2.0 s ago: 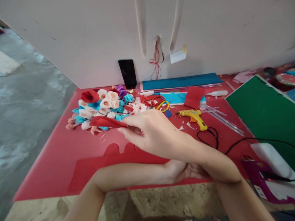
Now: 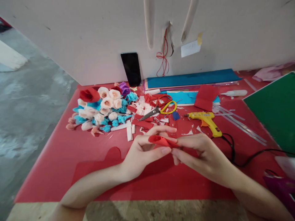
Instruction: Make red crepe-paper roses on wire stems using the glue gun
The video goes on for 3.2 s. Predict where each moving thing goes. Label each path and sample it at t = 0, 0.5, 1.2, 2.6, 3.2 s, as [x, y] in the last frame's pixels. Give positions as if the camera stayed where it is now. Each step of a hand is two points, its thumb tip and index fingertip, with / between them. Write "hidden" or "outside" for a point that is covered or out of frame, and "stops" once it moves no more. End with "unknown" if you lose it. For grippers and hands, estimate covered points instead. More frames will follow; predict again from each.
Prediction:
red crepe-paper rose on wire stem: [161, 141] [160, 141] [160, 146] [158, 144] [149, 128]
left hand: [170, 148]/[175, 144] [169, 149]/[172, 143] [171, 155]/[174, 149] [172, 150]/[171, 148] [158, 130]/[159, 131]
right hand: [171, 150]/[178, 165] [171, 150]/[176, 161] [173, 150]/[184, 165] [175, 150]/[182, 159] [202, 115]/[204, 114]

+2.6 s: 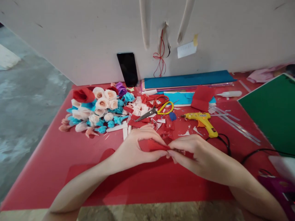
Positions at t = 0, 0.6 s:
red crepe-paper rose on wire stem: [153, 145] [144, 129]
left hand: [167, 151]/[166, 149] [153, 131]/[155, 132]
right hand: [170, 151]/[178, 160] [198, 115]/[200, 115]

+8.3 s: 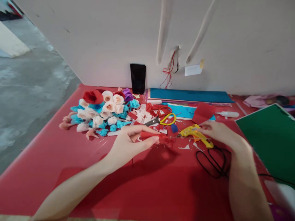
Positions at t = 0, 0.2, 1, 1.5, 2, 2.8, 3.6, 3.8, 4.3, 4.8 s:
red crepe-paper rose on wire stem: [149, 135] [156, 142] [160, 151] [160, 152] [160, 152] [159, 155] [162, 160] stops
left hand: [158, 139]/[158, 137] [162, 146]/[164, 146] [166, 155]/[168, 154] [168, 157]/[168, 156] [168, 157]/[170, 156] [169, 161]/[172, 158] [174, 179]/[173, 160] [173, 178]/[173, 162] [173, 171]/[174, 159] [170, 171]/[175, 151]
right hand: [200, 125]/[202, 125] [223, 116]/[216, 113] [175, 153]/[175, 155] [177, 155]/[176, 157] [177, 156]/[175, 157] [177, 156]/[176, 159] [177, 161]/[177, 162] [177, 161]/[177, 160] [178, 159]/[178, 160] [178, 159]/[177, 160]

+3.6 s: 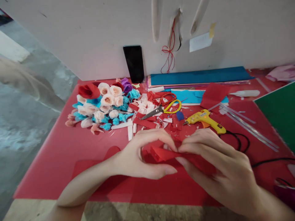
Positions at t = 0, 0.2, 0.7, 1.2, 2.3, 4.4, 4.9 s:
red crepe-paper rose on wire stem: [163, 153] [163, 155] [163, 153] [162, 153] [160, 156] [248, 104] [246, 99]
left hand: [178, 174]/[176, 154] [177, 174]/[176, 155] [177, 165]/[178, 152] [174, 165]/[178, 143] [174, 163]/[182, 155] unknown
right hand: [181, 154]/[181, 155] [182, 154]/[181, 153] [183, 151]/[183, 153] [183, 151]/[181, 153] [181, 152]/[181, 159] [246, 125]/[232, 135] [234, 117]/[228, 127]

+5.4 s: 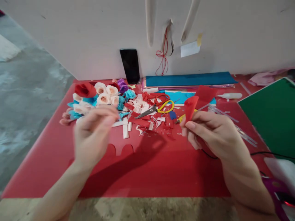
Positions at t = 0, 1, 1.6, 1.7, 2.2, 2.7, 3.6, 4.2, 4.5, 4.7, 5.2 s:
red crepe-paper rose on wire stem: [190, 109] [166, 126] [167, 125] [167, 124] [168, 124] [168, 124] [217, 127] [176, 149] [181, 140] [181, 136] [183, 138]
red crepe-paper petal: [127, 150] [127, 150] [127, 150] [127, 150] [128, 146] [125, 149] [181, 123] [163, 123] [167, 133] [164, 130] [166, 134]
left hand: [112, 116]/[117, 110] [123, 146]/[130, 144] [126, 149]/[132, 144] [126, 148]/[132, 146] [125, 150]/[128, 151] [119, 146]/[120, 147] [177, 142]/[179, 111] [165, 124]/[160, 125] [167, 135]/[166, 136] [167, 136]/[172, 126] [174, 147]/[183, 131]
right hand: [183, 121]/[187, 131] [167, 137]/[167, 135] [170, 134]/[169, 133] [172, 132]/[170, 132] [171, 132]/[170, 132] [172, 134]/[171, 133] [190, 135]/[190, 137] [171, 152]/[165, 152] [172, 144]/[169, 148] [170, 141]/[167, 143] [172, 140]/[174, 148]

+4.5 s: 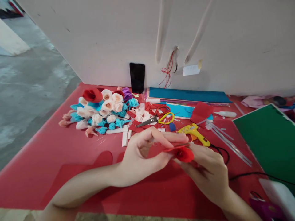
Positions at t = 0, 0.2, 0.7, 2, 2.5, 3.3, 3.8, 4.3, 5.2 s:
red crepe-paper rose on wire stem: [185, 155] [184, 151] [186, 153] [183, 141] [185, 144] [179, 145] [167, 162] [167, 163] [167, 153]
red crepe-paper petal: [175, 148] [171, 145] [173, 148] [175, 149] [183, 157] [183, 156] [176, 164] [177, 163] [178, 157]
left hand: [174, 150]/[175, 151] [173, 150]/[180, 142] [179, 162]/[189, 148] [168, 146]/[178, 131] [181, 162]/[187, 154] [181, 161]/[184, 157] [178, 171]/[183, 166] [176, 168]/[183, 165] [172, 158]/[183, 155]
right hand: [176, 158]/[173, 162] [174, 155]/[171, 157] [175, 154]/[178, 162] [178, 153]/[180, 158] [180, 157]/[183, 163] [180, 156]/[179, 158] [181, 166]/[180, 167] [188, 161]/[184, 165] [185, 159]/[182, 159]

